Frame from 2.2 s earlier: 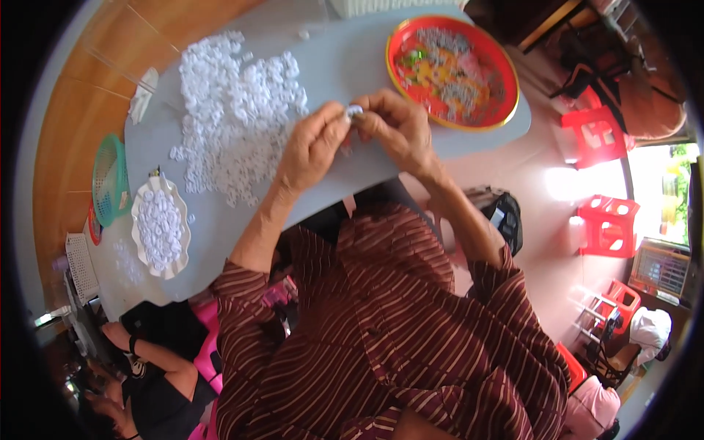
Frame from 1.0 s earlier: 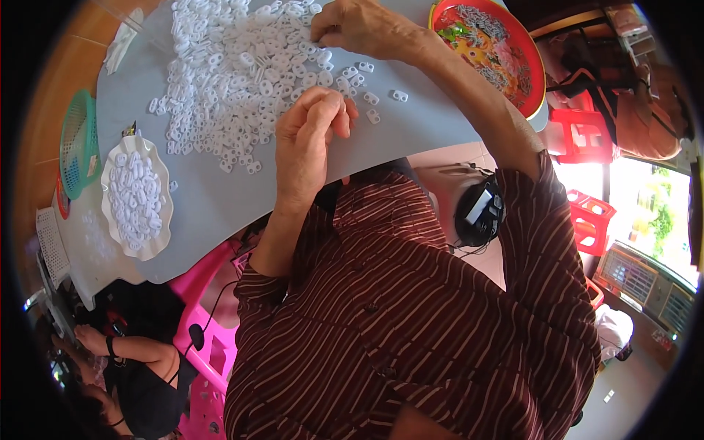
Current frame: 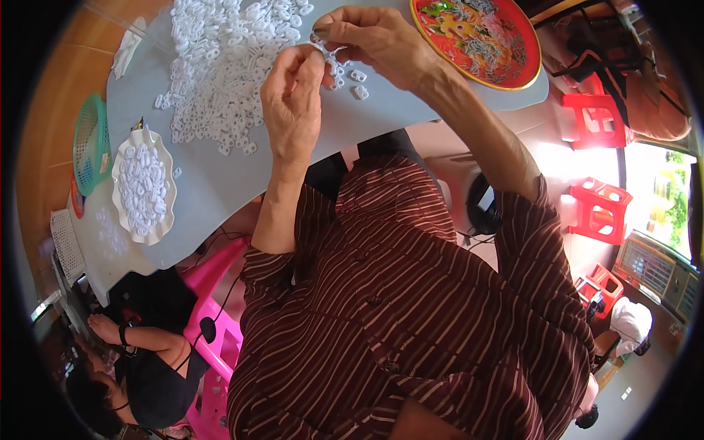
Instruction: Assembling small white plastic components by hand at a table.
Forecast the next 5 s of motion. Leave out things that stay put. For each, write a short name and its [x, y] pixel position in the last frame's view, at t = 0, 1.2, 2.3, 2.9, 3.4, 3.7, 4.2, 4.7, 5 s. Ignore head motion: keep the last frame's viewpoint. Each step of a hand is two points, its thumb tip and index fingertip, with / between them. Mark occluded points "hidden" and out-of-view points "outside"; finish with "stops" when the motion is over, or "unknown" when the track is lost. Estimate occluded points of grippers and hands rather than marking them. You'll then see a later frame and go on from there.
small white plastic two-hole piece: [318, 44] [340, 67] [336, 66] [333, 68] [333, 68] [334, 68] [335, 68] [336, 69] [344, 75]
left hand: [317, 54]/[326, 61] [333, 71]/[337, 62] [338, 70]/[342, 76] [334, 72]/[338, 76] [334, 72]/[336, 75] [334, 73]/[335, 78] [335, 74]/[336, 77] [339, 76]/[339, 78] [345, 78]/[345, 82]
right hand: [320, 31]/[317, 38] [480, 20]/[475, 11] [345, 56]/[340, 54] [344, 59]/[336, 47] [343, 58]/[335, 45] [344, 60]/[336, 46] [344, 61]/[336, 47] [344, 56]/[339, 55] [346, 64]/[347, 62]

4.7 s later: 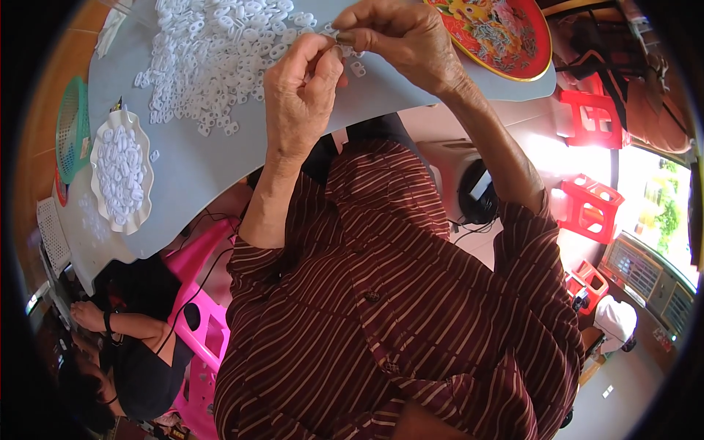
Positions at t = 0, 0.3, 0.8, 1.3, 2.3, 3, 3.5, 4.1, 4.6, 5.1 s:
small white plastic two-hole piece: [336, 43] [345, 49] [346, 50] [348, 50] [353, 55] [357, 53] [347, 48] [350, 41] stops
left hand: [339, 50]/[338, 53] [346, 53]/[345, 57] [342, 53]/[347, 54] [346, 55]/[348, 65] [343, 54]/[350, 65] [351, 51]/[354, 59] [349, 51]/[349, 57] [349, 40]/[352, 46] [341, 40]/[350, 43] [346, 37]/[360, 43]
right hand: [345, 28]/[340, 28] [348, 37]/[348, 36] [344, 44]/[346, 41] [353, 40]/[346, 38] [353, 38]/[348, 29] [359, 36]/[359, 38] [350, 32]/[344, 18] [344, 24]/[357, 28] [365, 12]/[361, 38] [358, 19]/[354, 29]

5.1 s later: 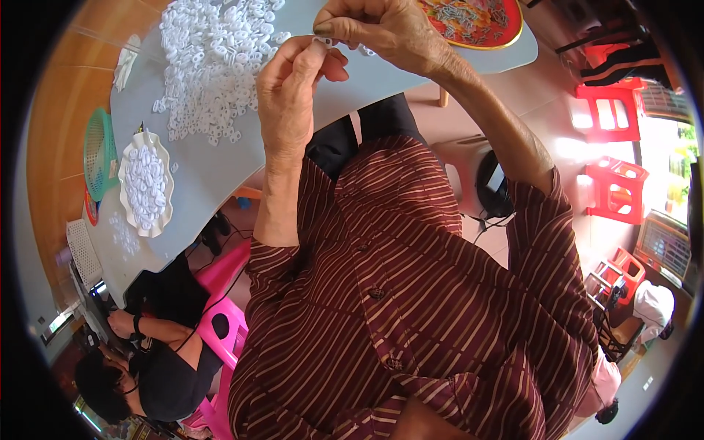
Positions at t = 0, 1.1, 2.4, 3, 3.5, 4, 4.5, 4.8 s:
small white plastic two-hole piece: hidden hidden [307, 22] [320, 28] [324, 31] stops
left hand: [318, 42]/[334, 45] [328, 42]/[338, 46] [288, 19]/[300, 25] [307, 17]/[315, 37] [314, 23]/[315, 41] [314, 26]/[309, 45] [320, 30]/[311, 45] [320, 24]/[322, 41]
right hand: [323, 24]/[324, 34] [330, 36]/[336, 36] [329, 41]/[324, 33] [333, 38]/[330, 24] [329, 46]/[331, 21] [326, 52]/[326, 24] [330, 47]/[330, 23] [331, 43]/[330, 23]

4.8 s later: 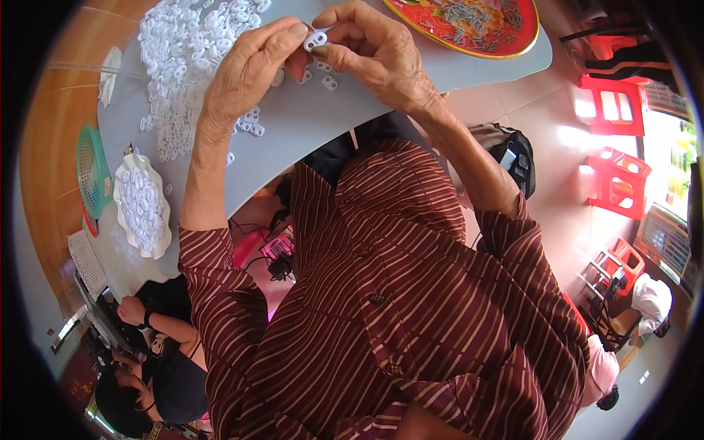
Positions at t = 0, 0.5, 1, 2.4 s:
right hand: [321, 53]/[319, 28] [323, 51]/[323, 30] [308, 66]/[316, 32] [319, 57]/[324, 42]

